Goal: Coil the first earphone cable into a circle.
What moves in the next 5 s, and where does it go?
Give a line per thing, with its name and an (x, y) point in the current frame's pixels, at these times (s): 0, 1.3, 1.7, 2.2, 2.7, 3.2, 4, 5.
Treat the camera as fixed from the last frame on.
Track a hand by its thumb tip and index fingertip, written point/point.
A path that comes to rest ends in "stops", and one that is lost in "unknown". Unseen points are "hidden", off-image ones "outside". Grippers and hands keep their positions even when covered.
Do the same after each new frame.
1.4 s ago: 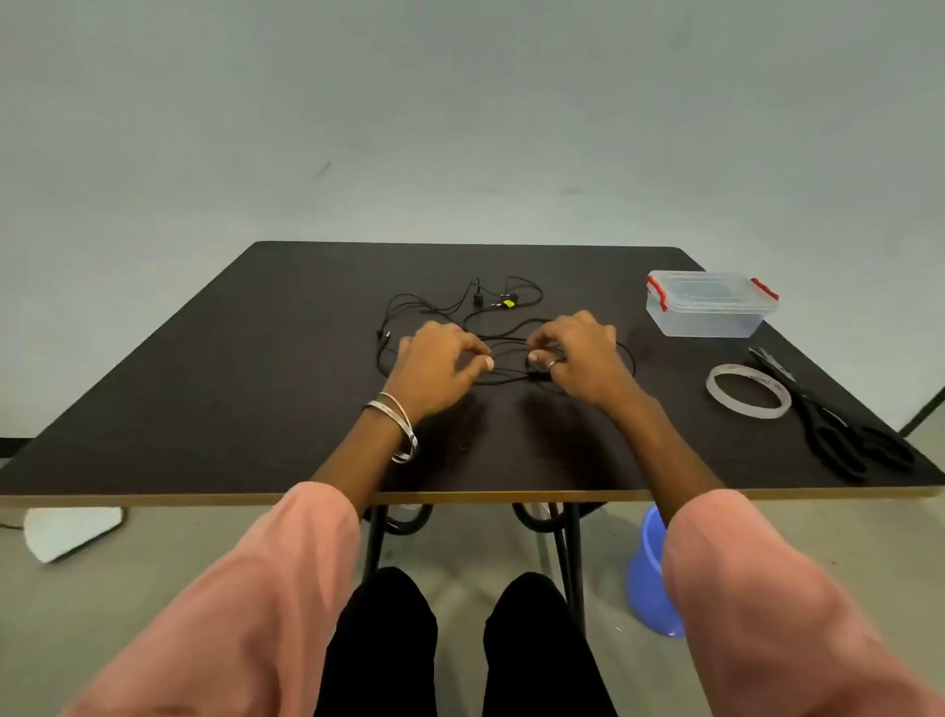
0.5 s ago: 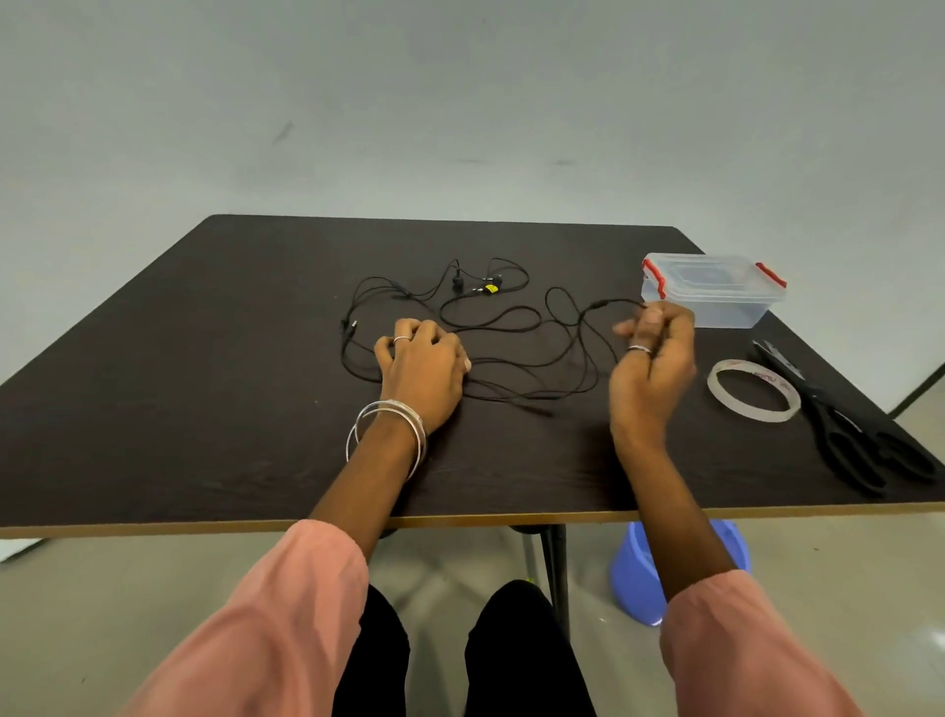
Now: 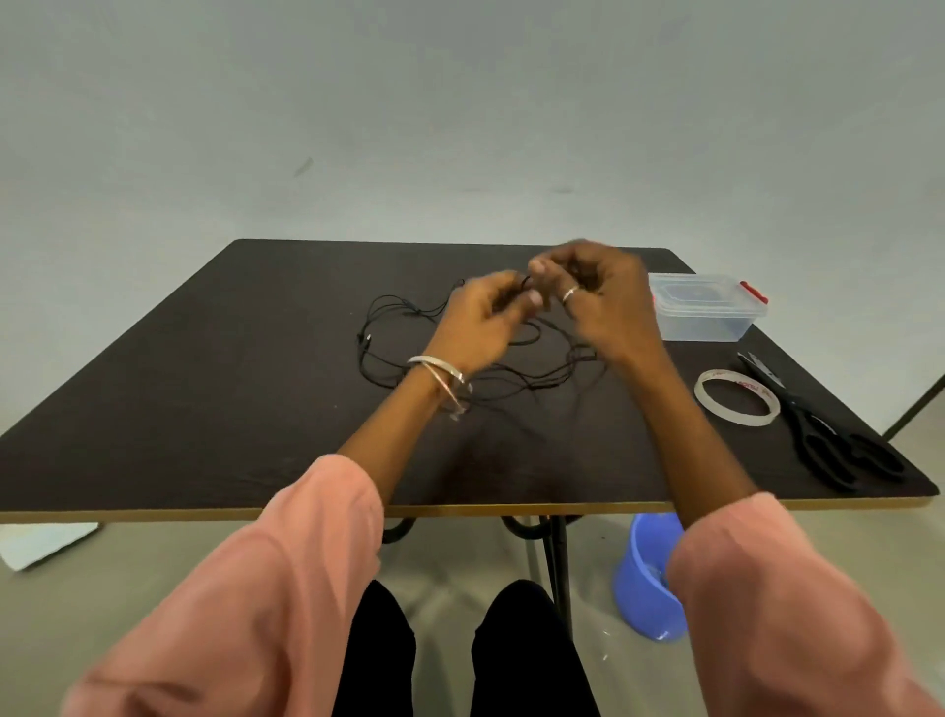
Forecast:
black earphones: (554, 333) (453, 267) (466, 236) (467, 341) (489, 252) (545, 234) (525, 252) (510, 259)
left hand: (537, 297)/(539, 293) (430, 132)/(423, 100) (328, 174)/(327, 134) (432, 255)/(428, 231) (428, 224)/(418, 236) (441, 255)/(451, 291) (463, 265)/(462, 305) (475, 256)/(476, 292)
right hand: (536, 263)/(533, 268) (463, 246)/(437, 267) (567, 263)/(549, 289) (563, 299)/(555, 292) (517, 257)/(502, 271) (672, 214)/(645, 225) (581, 234)/(570, 240) (537, 252)/(517, 261)

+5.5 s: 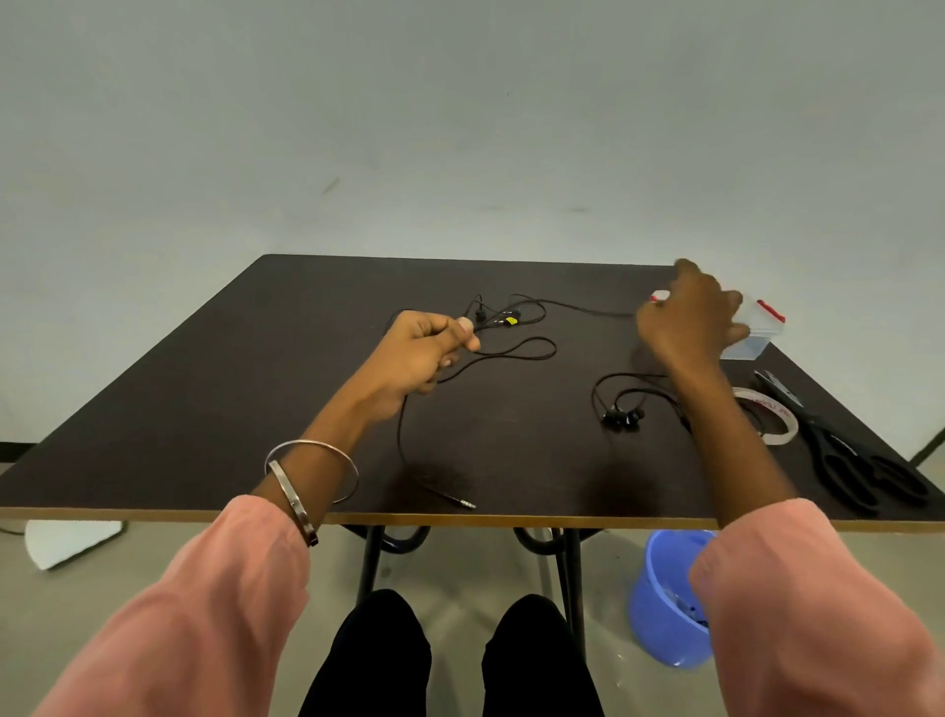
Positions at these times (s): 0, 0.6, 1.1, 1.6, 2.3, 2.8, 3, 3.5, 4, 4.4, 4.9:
black earphones: (583, 310) (581, 379) (614, 378) (615, 383) (602, 386) (567, 385) (570, 377) (575, 383) (488, 352) (499, 351) (527, 344)
left hand: (471, 315)/(480, 350) (489, 319)/(499, 352) (485, 307)/(495, 332) (494, 321)/(508, 339) (468, 318)/(472, 293) (489, 336)/(486, 307) (510, 354)/(516, 321) (525, 375)/(542, 344) (462, 307)/(462, 287) (487, 342)/(478, 303) (516, 367)/(537, 339)
right hand: (661, 305)/(670, 278) (574, 292)/(560, 297) (502, 336)/(485, 313) (545, 307)/(532, 309) (476, 361)/(475, 353) (522, 317)/(526, 335) (536, 304)/(534, 320) (538, 297)/(538, 308) (493, 366)/(485, 366) (510, 348)/(504, 352) (548, 303)/(539, 286)

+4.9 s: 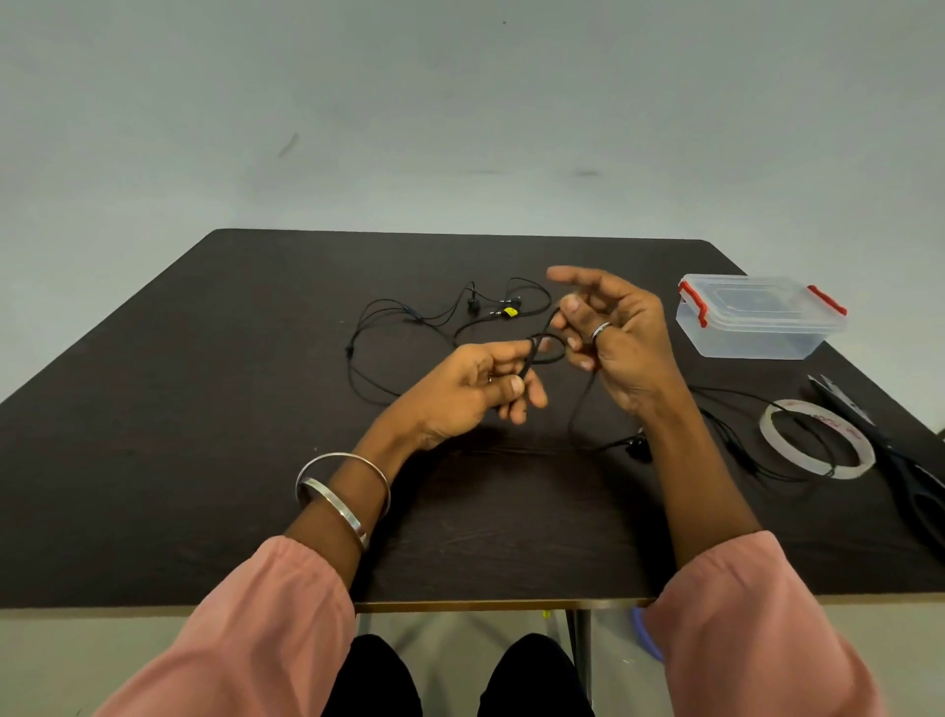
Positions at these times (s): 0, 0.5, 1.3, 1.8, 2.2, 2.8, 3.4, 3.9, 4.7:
black earphones: (534, 352) (478, 332) (514, 354) (518, 354) (471, 326) (464, 332) (485, 344) (530, 366) (460, 357)
roll of clear tape: (817, 438) (817, 438) (817, 438) (817, 438) (738, 424) (684, 416) stops
left hand: (520, 381)/(546, 344) (451, 305)/(477, 286) (509, 364)/(536, 335) (519, 369)/(547, 348) (452, 305)/(472, 276) (428, 303)/(435, 274) (483, 314)/(485, 296) (519, 370)/(560, 346) (434, 306)/(459, 291)
right hand: (562, 299)/(550, 276) (501, 371)/(487, 364) (527, 330)/(531, 326) (533, 320)/(534, 318) (503, 356)/(486, 348) (509, 370)/(503, 364) (516, 381)/(510, 372) (542, 333)/(546, 304) (488, 428)/(465, 398)

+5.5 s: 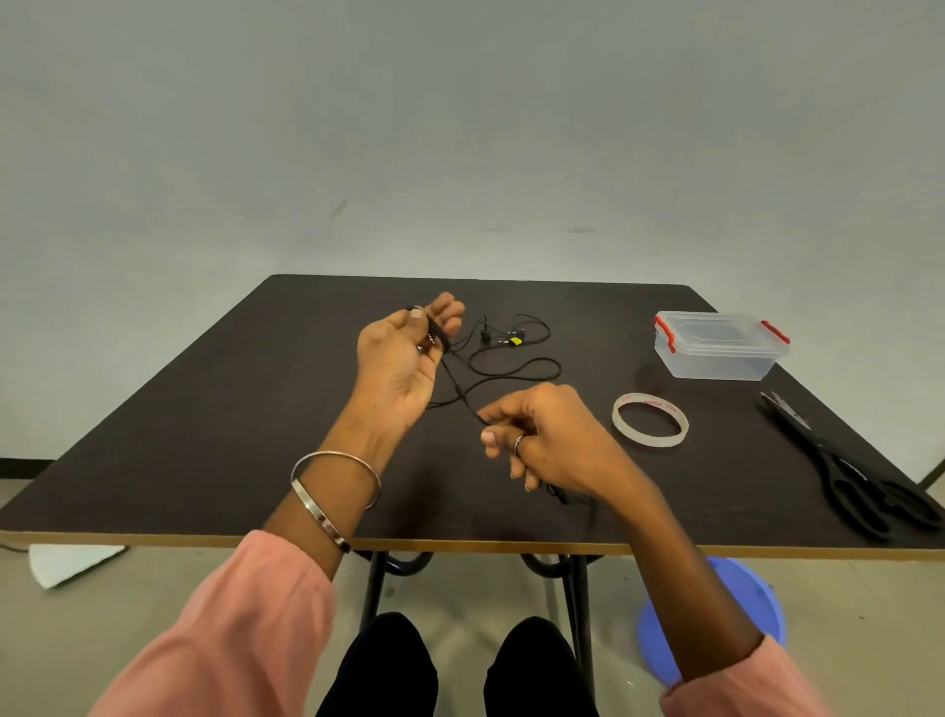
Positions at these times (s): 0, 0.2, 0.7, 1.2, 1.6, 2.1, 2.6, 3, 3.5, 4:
black earphones: (447, 362) (451, 366) (510, 368) (477, 351) (463, 387) (505, 436) (503, 428) (517, 430) stops
left hand: (425, 315)/(442, 307) (441, 331)/(461, 325) (500, 361)/(538, 363) (456, 323)/(485, 312) (465, 359)/(484, 359) (510, 414)/(529, 437) (491, 396)/(506, 418) (492, 405)/(506, 417) (497, 405)/(510, 406) (484, 402)/(497, 407)
right hand: (487, 430)/(475, 411) (503, 394)/(490, 388) (542, 311)/(535, 304) (505, 406)/(489, 401) (480, 427)/(469, 429) (540, 388)/(508, 390) (518, 387)/(502, 405) (522, 420)/(515, 417) (533, 414)/(519, 405) (523, 418)/(525, 382)

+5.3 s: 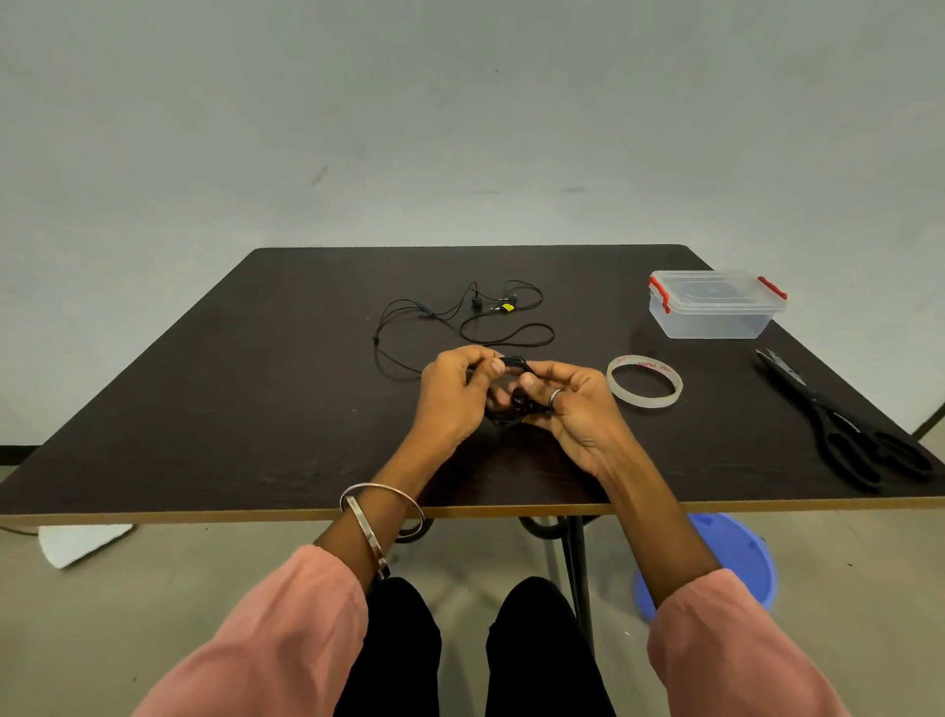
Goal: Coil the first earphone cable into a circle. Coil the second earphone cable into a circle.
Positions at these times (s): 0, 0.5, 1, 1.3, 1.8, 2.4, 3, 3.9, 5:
black earphones: (514, 392) (517, 394) (508, 394) (534, 391) (555, 402) (541, 403) stops
black earphones with yellow tag: (458, 321) (458, 321) (458, 321) (458, 321) (458, 321) (458, 321) (456, 316) (432, 291) (336, 260)
left hand: (491, 360)/(504, 362) (499, 364)/(511, 364) (484, 359)/(495, 373) (512, 359)/(524, 367) (547, 371)/(543, 376) (519, 358)/(522, 361) (437, 359)/(440, 360) (394, 177)/(438, 241) (266, 148)/(289, 146)
right hand: (521, 384)/(511, 371) (526, 386)/(525, 365) (537, 390)/(534, 354) (557, 393)/(559, 371) (571, 397)/(578, 389) (581, 384)/(576, 380) (487, 349)/(478, 328) (467, 218)/(461, 227) (387, 343)/(358, 331)

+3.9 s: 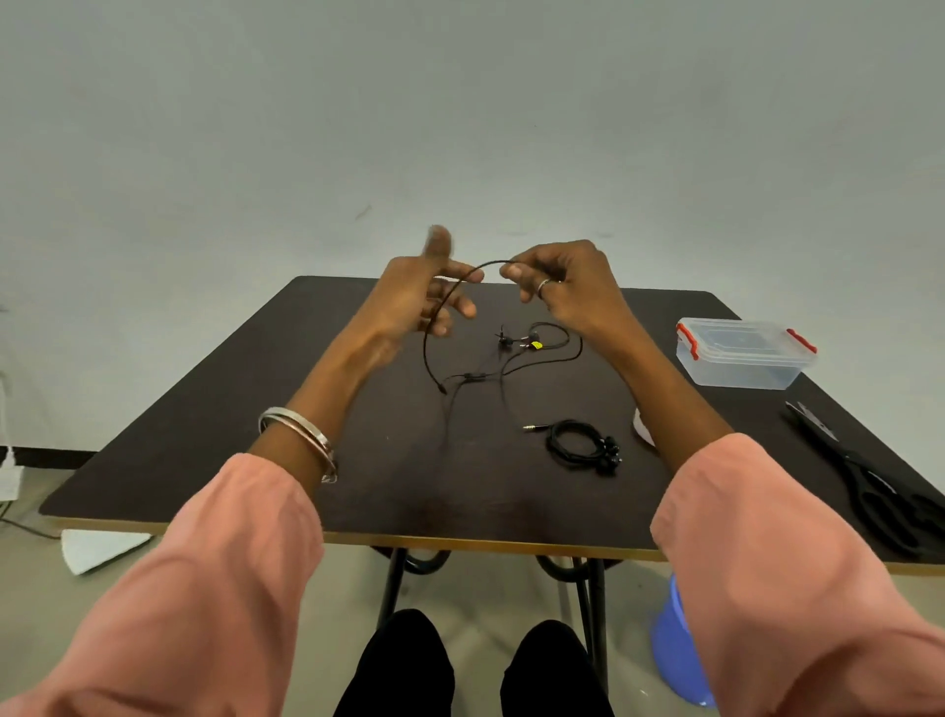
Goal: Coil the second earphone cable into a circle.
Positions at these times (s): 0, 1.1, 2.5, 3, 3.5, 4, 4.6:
black earphones with yellow tag: (480, 333) (389, 298) (399, 232) (439, 314) (453, 337) (418, 280) (450, 357)
left hand: (450, 227)/(483, 285) (336, 197)/(355, 196) (219, 153)/(213, 128) (387, 268)/(396, 291) (431, 254)/(470, 290) (352, 268)/(359, 280) (446, 317)/(442, 336)
right hand: (511, 265)/(504, 272) (431, 378)/(403, 365) (488, 271)/(485, 274) (480, 232)/(475, 242) (453, 236)/(448, 234) (508, 310)/(487, 296) (476, 325)/(469, 287)

